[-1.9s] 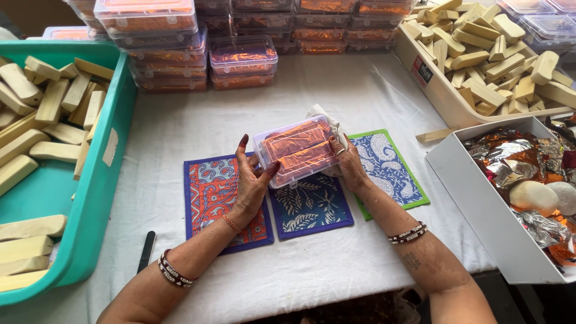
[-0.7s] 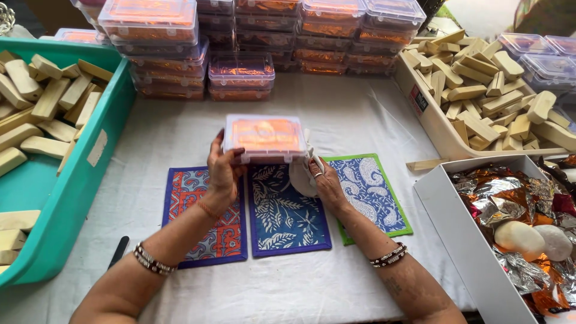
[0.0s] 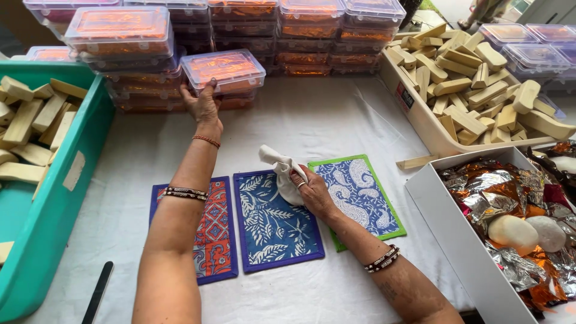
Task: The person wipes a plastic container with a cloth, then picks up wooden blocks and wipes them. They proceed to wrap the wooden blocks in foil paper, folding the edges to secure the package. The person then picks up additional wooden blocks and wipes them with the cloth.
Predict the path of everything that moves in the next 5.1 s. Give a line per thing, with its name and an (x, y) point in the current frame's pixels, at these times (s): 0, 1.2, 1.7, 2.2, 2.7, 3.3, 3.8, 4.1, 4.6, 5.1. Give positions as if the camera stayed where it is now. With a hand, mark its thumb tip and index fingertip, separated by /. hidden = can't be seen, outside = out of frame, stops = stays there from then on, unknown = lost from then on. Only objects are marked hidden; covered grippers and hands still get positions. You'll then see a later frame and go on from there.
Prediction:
white wiping cloth: (286, 176) (298, 174) (296, 183) (302, 186) stops
pale wooden block: hidden hidden hidden hidden hidden hidden hidden hidden (374, 158) (335, 176)
pale wooden block with a dark mark: hidden hidden hidden hidden hidden hidden (457, 113) (459, 106) (365, 142) (361, 207)
left hand: (215, 80)/(189, 73) (297, 180)/(304, 166) (302, 185)/(298, 159) (300, 180)/(295, 165) (301, 182)/(298, 170) (300, 185)/(298, 169) (299, 185)/(298, 169) (301, 185)/(299, 169) stops
right hand: (292, 173)/(287, 169) (287, 176)/(285, 173) (290, 173)/(285, 173) (314, 154)/(319, 148) (438, 117)/(455, 106) (442, 124)/(463, 107) (443, 125)/(468, 111) (443, 122)/(470, 109) (398, 132)/(379, 118) (393, 148)/(396, 135)

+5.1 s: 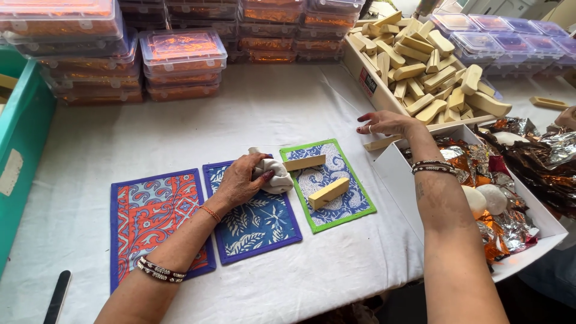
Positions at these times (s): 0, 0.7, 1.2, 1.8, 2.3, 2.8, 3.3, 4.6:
white wiping cloth: (274, 175) (271, 175) (272, 180) (309, 163) (336, 151) (342, 144) (340, 147) (278, 192)
pale wooden block: (304, 163) (304, 163) (304, 163) (304, 163) (304, 163) (329, 165) (323, 163) (294, 158)
pale wooden block with a dark mark: (328, 193) (328, 193) (328, 193) (328, 193) (328, 193) (328, 193) (323, 185) (259, 190)
left hand: (273, 175)/(268, 158) (270, 174)/(269, 161) (266, 177)/(269, 165) (284, 179)/(274, 150) (308, 212)/(308, 190) (344, 209)/(330, 188) (309, 191)/(319, 176) (267, 198)/(255, 162)
right hand: (357, 132)/(359, 120) (342, 147)/(359, 143) (345, 148)/(348, 147) (270, 200)/(263, 176) (333, 146)/(340, 135) (336, 143)/(341, 135) (334, 145)/(339, 138) (281, 197)/(277, 183)

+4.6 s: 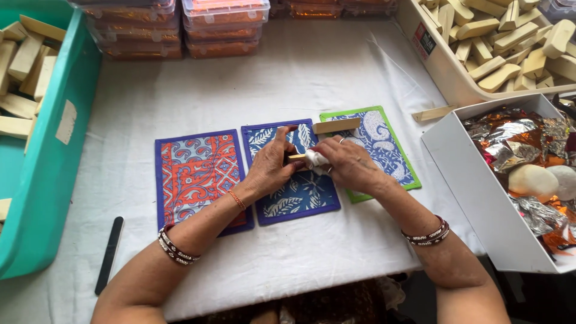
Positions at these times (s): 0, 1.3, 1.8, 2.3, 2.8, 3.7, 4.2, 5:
white wiping cloth: (317, 161) (340, 145) (314, 163) (309, 164) (337, 143) (301, 167) (345, 132) (339, 138)
pale wooden block: (337, 126) (307, 152) (296, 161) (293, 155) (307, 146) (308, 150) (308, 152) (268, 109)
pale wooden block with a dark mark: (298, 157) (275, 132) stops
left hand: (305, 166)/(295, 129) (298, 167)/(296, 149) (296, 172)/(298, 120) (298, 163)/(294, 146) (298, 157)/(295, 132) (293, 169)/(293, 152) (296, 165)/(293, 148) (263, 123)/(255, 112)
right hand: (319, 167)/(316, 152) (342, 144)/(341, 134) (317, 166)/(308, 148) (304, 166)/(307, 137) (334, 139)/(335, 117) (308, 169)/(294, 143) (346, 131)/(344, 114) (345, 141)/(337, 127)

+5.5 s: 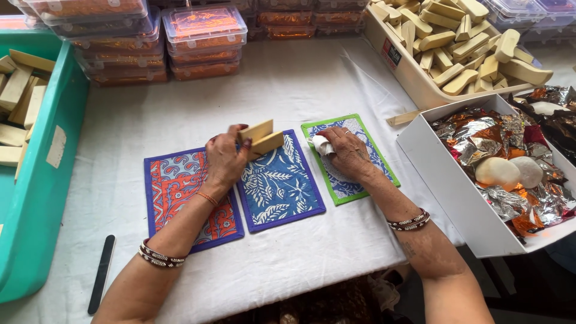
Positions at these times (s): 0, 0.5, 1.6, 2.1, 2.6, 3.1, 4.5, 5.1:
white wiping cloth: (321, 146) (321, 146) (299, 169) (295, 166) (325, 143) (315, 153) (303, 166) (307, 161)
pale wooden block: (256, 131) (267, 143) (275, 141) (275, 142) (271, 141) (278, 146) stops
pale wooden block with a dark mark: (266, 144) (281, 166) (280, 170) (279, 171) (291, 159) (287, 161) stops
left hand: (247, 139)/(242, 128) (258, 145)/(256, 137) (279, 182)/(278, 166) (287, 178)/(277, 164) (286, 173)/(274, 158) stops
right hand: (325, 149)/(318, 135) (327, 149)/(319, 136) (307, 172)/(290, 157) (294, 164)/(291, 143) (328, 141)/(325, 126) (313, 158)/(310, 142) (308, 171)/(296, 154) (308, 162)/(304, 147)

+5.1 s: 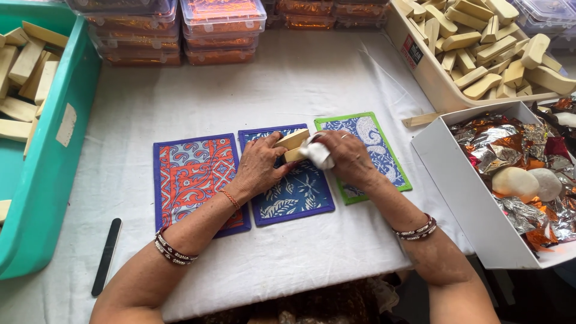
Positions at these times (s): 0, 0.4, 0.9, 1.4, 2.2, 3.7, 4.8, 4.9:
white wiping cloth: (318, 154) (312, 156) (337, 143) (331, 146) (340, 141) (308, 159) (331, 137) (333, 138)
pale wooden block: (292, 140) (293, 141) (294, 144) (291, 145) (305, 157) hidden (293, 142) (293, 146)
pale wooden block with a dark mark: (294, 155) (291, 157) (297, 125) (282, 132) (284, 124) (287, 125) (283, 127) (282, 130)
left hand: (294, 166)/(286, 150) (297, 167)/(290, 153) (288, 146)/(279, 133) (286, 150)/(271, 138) (294, 160)/(285, 157) (291, 172)/(287, 150) (286, 154)/(276, 140) (281, 152)/(275, 129)
right hand: (318, 156)/(316, 139) (308, 155)/(315, 139) (335, 146)/(334, 131) (333, 149)/(331, 134) (337, 143)/(332, 127) (309, 162)/(303, 146) (332, 144)/(332, 124) (336, 142)/(336, 124)

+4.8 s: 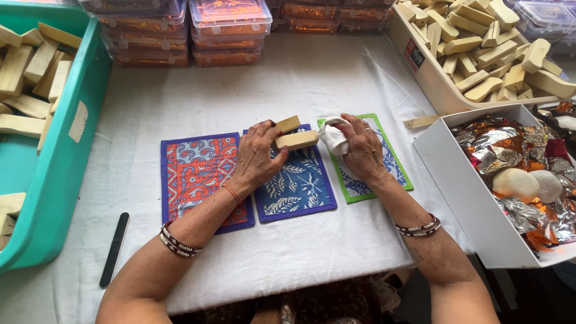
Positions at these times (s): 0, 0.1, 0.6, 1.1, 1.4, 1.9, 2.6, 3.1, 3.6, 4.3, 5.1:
white wiping cloth: (333, 136) (335, 137) (359, 129) stops
pale wooden block: (296, 140) (295, 144) (303, 145) (303, 150) (302, 154) (293, 157) (299, 155) stops
pale wooden block with a dark mark: (286, 125) (285, 129) (307, 135) (303, 138) (307, 144) (305, 148) (299, 143) (297, 143) (299, 143) (296, 144) (301, 144)
left hand: (289, 151)/(279, 138) (284, 150)/(278, 128) (287, 157)/(292, 133) (290, 161)/(296, 141) (292, 158)/(292, 140) (293, 165)/(295, 136) (372, 255)/(397, 237) (333, 244)/(355, 227) (280, 239)/(297, 228) (263, 256)/(282, 244) (357, 312)/(394, 306)
right hand: (334, 143)/(335, 124) (337, 142)/(338, 123) (343, 131)/(338, 117) (316, 162)/(309, 136) (312, 162)/(310, 138) (313, 166)/(307, 136) stops

